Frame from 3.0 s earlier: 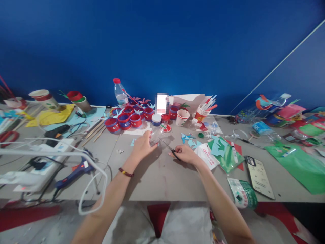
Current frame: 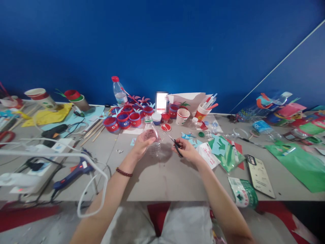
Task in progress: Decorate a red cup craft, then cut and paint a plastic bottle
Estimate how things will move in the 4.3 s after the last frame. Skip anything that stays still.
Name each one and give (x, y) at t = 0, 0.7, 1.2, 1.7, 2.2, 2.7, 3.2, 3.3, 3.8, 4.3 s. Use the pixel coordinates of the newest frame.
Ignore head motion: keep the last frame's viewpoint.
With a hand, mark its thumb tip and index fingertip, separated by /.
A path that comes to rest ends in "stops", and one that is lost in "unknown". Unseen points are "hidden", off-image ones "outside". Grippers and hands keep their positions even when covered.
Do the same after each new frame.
clear plastic bottle with green neck ring: (153, 136) (153, 137) (157, 144) stops
black-handled scissors: (176, 144) (181, 145) (178, 150) (177, 151) (177, 151) (176, 151) (176, 151) (176, 151) (176, 151) (182, 142)
left hand: (157, 138)/(155, 132) (158, 137)/(153, 136) (164, 144)/(158, 142) stops
right hand: (169, 149)/(175, 146) (178, 151)/(180, 148) (176, 156)/(179, 152) (174, 155)/(178, 154) (174, 157)/(182, 155) (173, 158)/(182, 157) (173, 158)/(182, 158) (173, 158)/(182, 158) (173, 157)/(181, 157) (177, 147)/(179, 145)

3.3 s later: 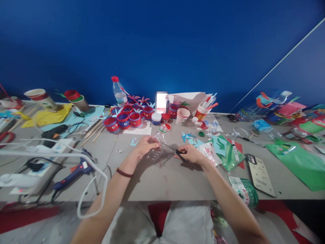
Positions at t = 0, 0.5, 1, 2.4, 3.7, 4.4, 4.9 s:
clear plastic bottle with green neck ring: (157, 145) (157, 145) (158, 146) (171, 145) stops
black-handled scissors: (176, 150) (176, 150) (182, 141) (191, 137) stops
left hand: (162, 145)/(157, 142) (161, 144)/(157, 142) (163, 142)/(158, 141) (175, 156)/(168, 143) (173, 152)/(168, 138) (171, 150)/(167, 140) (171, 152)/(169, 137)
right hand: (173, 158)/(182, 158) (173, 157)/(182, 157) (177, 146)/(179, 144) (180, 139)/(186, 138) (181, 139)/(187, 138) (179, 140)/(186, 139) (181, 139)/(187, 138)

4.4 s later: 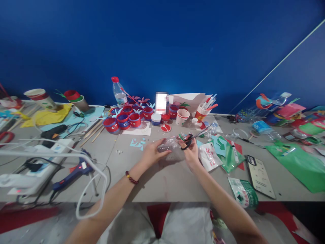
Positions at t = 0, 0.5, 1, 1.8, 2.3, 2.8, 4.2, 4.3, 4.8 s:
clear plastic bottle with green neck ring: (169, 144) (170, 144) (169, 143) (168, 142) (168, 142) (161, 138) (159, 137) (159, 137) (165, 140)
black-handled scissors: (190, 138) (192, 138) (185, 140) (182, 142) (182, 142) (181, 145) (180, 152) (181, 152) (190, 141)
left hand: (170, 151)/(167, 141) (171, 153)/(168, 138) (171, 149)/(168, 140) (173, 153)/(168, 142) (173, 153)/(168, 140) (160, 136)/(161, 136) (164, 144)/(158, 134) (164, 144)/(158, 134) (169, 146)/(164, 138)
right hand: (179, 140)/(186, 140) (181, 140)/(187, 139) (172, 146)/(180, 141) (170, 150)/(179, 144) (170, 150)/(179, 144) (173, 147)/(178, 147) (175, 160)/(184, 156) (175, 160)/(184, 156) (180, 147)/(184, 146)

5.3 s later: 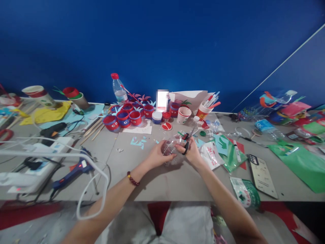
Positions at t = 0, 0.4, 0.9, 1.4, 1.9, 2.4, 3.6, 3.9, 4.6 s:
clear plastic bottle with green neck ring: (172, 146) (172, 147) (172, 145) (172, 145) (169, 145) (168, 146) (157, 136) (157, 136) (160, 139)
black-handled scissors: (188, 140) (188, 140) (188, 141) (186, 144) (183, 145) (182, 145) (181, 153) (181, 153) (182, 157)
left hand: (176, 156)/(172, 146) (176, 153)/(172, 146) (174, 153)/(171, 140) (172, 153)/(171, 139) (172, 152)/(170, 144) (170, 154)/(170, 147) (152, 131)/(159, 130) (153, 131)/(159, 130) (152, 132)/(160, 132)
right hand: (174, 147)/(183, 138) (174, 146)/(184, 139) (174, 149)/(184, 140) (172, 151)/(181, 143) (171, 152)/(179, 145) (171, 153)/(177, 146) (177, 161)/(184, 158) (177, 161)/(184, 158) (176, 162)/(187, 161)

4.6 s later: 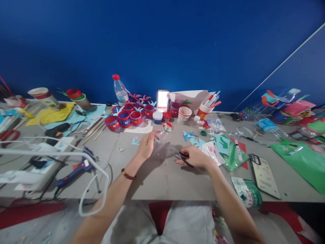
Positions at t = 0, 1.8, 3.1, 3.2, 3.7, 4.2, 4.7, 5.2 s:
black-handled scissors: (182, 157) (179, 150) (178, 152) (178, 152) (179, 151) (177, 151) stops
left hand: (153, 131)/(160, 132) (164, 146)/(160, 133) (165, 148)/(161, 135) (164, 148)/(160, 135) (160, 136)/(160, 132) (157, 131)/(158, 133) stops
right hand: (177, 162)/(187, 160) (174, 156)/(185, 159) (172, 158)/(185, 160) (172, 158)/(184, 160) (173, 156)/(183, 159) (172, 156)/(183, 159) stops

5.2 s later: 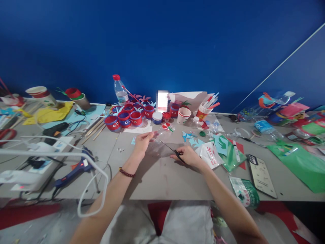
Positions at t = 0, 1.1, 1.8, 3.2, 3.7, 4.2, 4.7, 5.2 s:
left hand: (156, 131)/(156, 133) (155, 131)/(157, 131) (161, 141)/(162, 131) (163, 142)/(161, 135) (165, 145)/(161, 136) stops

